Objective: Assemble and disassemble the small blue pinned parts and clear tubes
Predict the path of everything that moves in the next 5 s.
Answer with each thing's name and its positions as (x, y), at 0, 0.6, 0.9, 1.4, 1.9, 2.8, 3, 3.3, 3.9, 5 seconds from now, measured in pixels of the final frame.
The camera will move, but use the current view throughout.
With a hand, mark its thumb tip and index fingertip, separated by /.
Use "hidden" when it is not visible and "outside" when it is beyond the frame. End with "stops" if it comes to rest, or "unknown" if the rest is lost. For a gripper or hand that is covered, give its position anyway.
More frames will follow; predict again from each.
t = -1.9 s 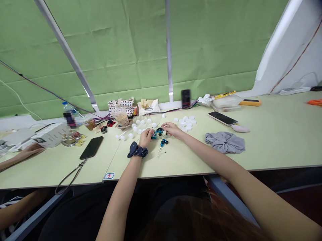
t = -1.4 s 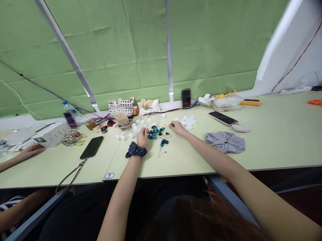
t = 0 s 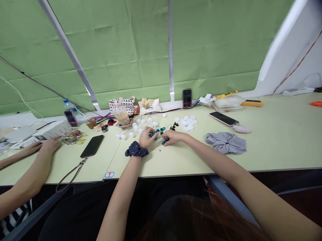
left hand: (157, 133)/(155, 132) (163, 139)/(160, 128) (164, 138)/(162, 133) (160, 133)/(157, 135) (160, 133)/(160, 132) (159, 132)/(159, 135) (159, 132)/(160, 135) (159, 132)/(160, 135) (158, 132)/(158, 136) (159, 132)/(158, 137)
right hand: (166, 146)/(166, 142) (166, 139)/(165, 136) (164, 139)/(164, 136) (163, 127)/(164, 128) (163, 130)/(161, 128) (162, 133)/(161, 128) (161, 128)/(162, 130) (162, 131)/(162, 128) (163, 134)/(161, 127) (160, 127)/(162, 130)

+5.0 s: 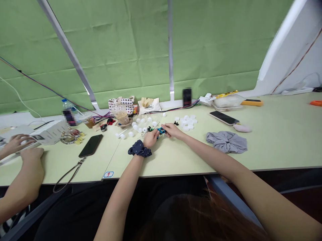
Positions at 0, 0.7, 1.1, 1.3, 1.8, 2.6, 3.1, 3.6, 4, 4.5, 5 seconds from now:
gray cloth: (227, 142) (227, 142) (227, 142) (227, 142) (227, 142) (223, 149) (218, 166) stops
right hand: (160, 127)/(162, 129) (161, 128)/(161, 127) (161, 131)/(160, 126) (161, 127)/(163, 131) (161, 129)/(163, 130) (208, 141)/(214, 140) (164, 119)/(170, 124) (159, 118)/(162, 126) (160, 128)/(162, 127) stops

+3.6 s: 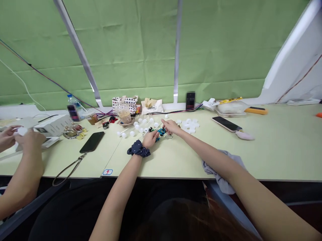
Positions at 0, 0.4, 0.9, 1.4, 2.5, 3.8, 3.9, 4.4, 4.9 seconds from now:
right hand: (161, 119)/(164, 128) (162, 129)/(164, 129) stops

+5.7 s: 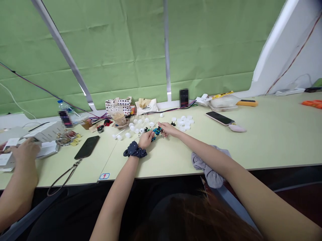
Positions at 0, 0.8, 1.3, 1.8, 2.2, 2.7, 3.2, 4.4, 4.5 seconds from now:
right hand: (157, 125)/(159, 129) (157, 126)/(158, 129) (156, 128)/(158, 129) (156, 129)/(157, 128) (156, 128)/(157, 128) (158, 130)/(157, 128) (159, 131)/(157, 132) (162, 133)/(161, 134) (163, 133)/(162, 133)

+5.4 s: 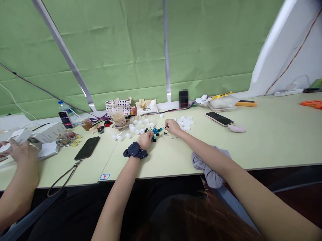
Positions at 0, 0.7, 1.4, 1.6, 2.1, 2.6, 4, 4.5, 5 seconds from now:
left hand: (153, 133)/(151, 137) (141, 131)/(141, 136) (141, 134)/(140, 135) (142, 134)/(141, 133) (155, 141)/(152, 139) (154, 141)/(153, 139) (155, 137)/(152, 129) (154, 134)/(152, 132) (155, 133)/(155, 135)
right hand: (166, 128)/(166, 127) (155, 142)/(155, 140) (164, 133)/(164, 131) (167, 132)/(164, 130) (165, 131)/(163, 133) (158, 135)/(157, 133) (153, 133)/(154, 133) (155, 131)/(154, 130) (155, 129)/(156, 130)

